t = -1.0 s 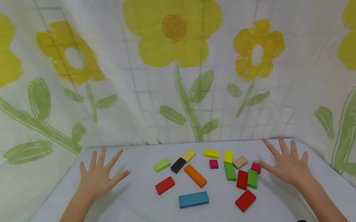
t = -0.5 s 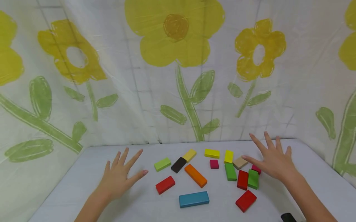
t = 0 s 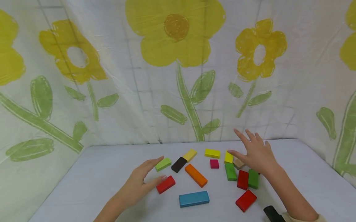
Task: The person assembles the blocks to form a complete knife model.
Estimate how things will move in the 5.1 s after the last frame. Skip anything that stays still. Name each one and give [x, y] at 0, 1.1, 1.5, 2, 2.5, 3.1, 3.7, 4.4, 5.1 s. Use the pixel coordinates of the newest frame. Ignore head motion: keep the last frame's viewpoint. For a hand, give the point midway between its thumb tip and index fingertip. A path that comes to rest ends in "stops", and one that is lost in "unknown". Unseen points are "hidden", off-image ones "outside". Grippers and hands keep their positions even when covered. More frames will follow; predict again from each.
long blue block: [194, 199] [194, 199] [194, 199] [185, 205] [166, 209] [161, 186] [165, 179] stops
red block: [166, 185] [166, 185] [166, 185] [166, 185] [163, 181] [165, 174] [164, 169] stops
left hand: [164, 166] [192, 195] [194, 200] [186, 203] [164, 208] [161, 186] [164, 179] stops
right hand: [229, 142] [196, 163] [193, 172] [192, 175] [195, 176] [195, 178] [196, 179] [191, 176] [190, 177]

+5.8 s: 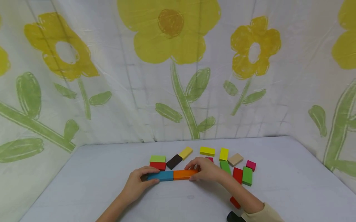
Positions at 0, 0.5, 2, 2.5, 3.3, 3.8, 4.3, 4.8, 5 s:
red block: [157, 166] [157, 166] [160, 160] [161, 159] [170, 155] [180, 158] [192, 163] [202, 164] [205, 165]
light green block: [158, 159] [158, 159] [157, 153] stops
right hand: [185, 175] [181, 167] [159, 161] [156, 160] [165, 156] [176, 160] [187, 164] [197, 167] [200, 167]

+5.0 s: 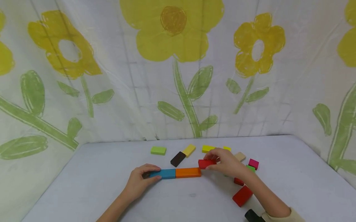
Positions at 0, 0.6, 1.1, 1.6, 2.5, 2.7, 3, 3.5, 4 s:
red block: [207, 164] [209, 169] stops
right hand: [202, 166] [204, 171] [204, 173] [203, 173] [213, 168] [217, 169] [219, 170] [224, 170] [224, 170]

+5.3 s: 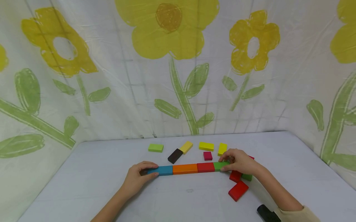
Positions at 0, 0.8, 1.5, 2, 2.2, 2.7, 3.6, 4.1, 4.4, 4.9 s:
right hand: [218, 167] [215, 167] [212, 167] [217, 156] [218, 152] [219, 151] [217, 152] [217, 149] [219, 151] [222, 157]

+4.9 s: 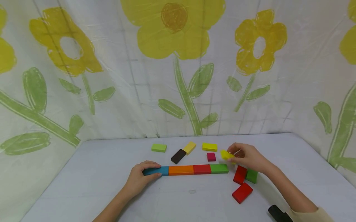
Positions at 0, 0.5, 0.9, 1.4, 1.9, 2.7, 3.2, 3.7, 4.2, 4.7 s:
bright yellow block: [228, 156] [232, 163] [234, 164] [236, 166] stops
green block: [252, 175] [255, 178] [258, 179] stops
right hand: [225, 158] [229, 164] [231, 165] [232, 168] [229, 169] [230, 169] [235, 168] [239, 178] [239, 179] [237, 176]

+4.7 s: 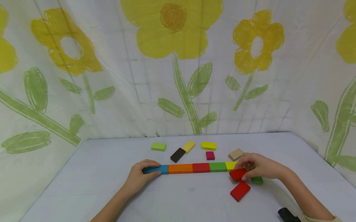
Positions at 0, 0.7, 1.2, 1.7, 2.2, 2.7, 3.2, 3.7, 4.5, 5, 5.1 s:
red block: [239, 175] [229, 173] [215, 171] [200, 166] [190, 169] [188, 173] [187, 177] stops
right hand: [236, 174] [227, 173] [211, 171] [196, 166] [186, 168] [183, 173] [181, 178] stops

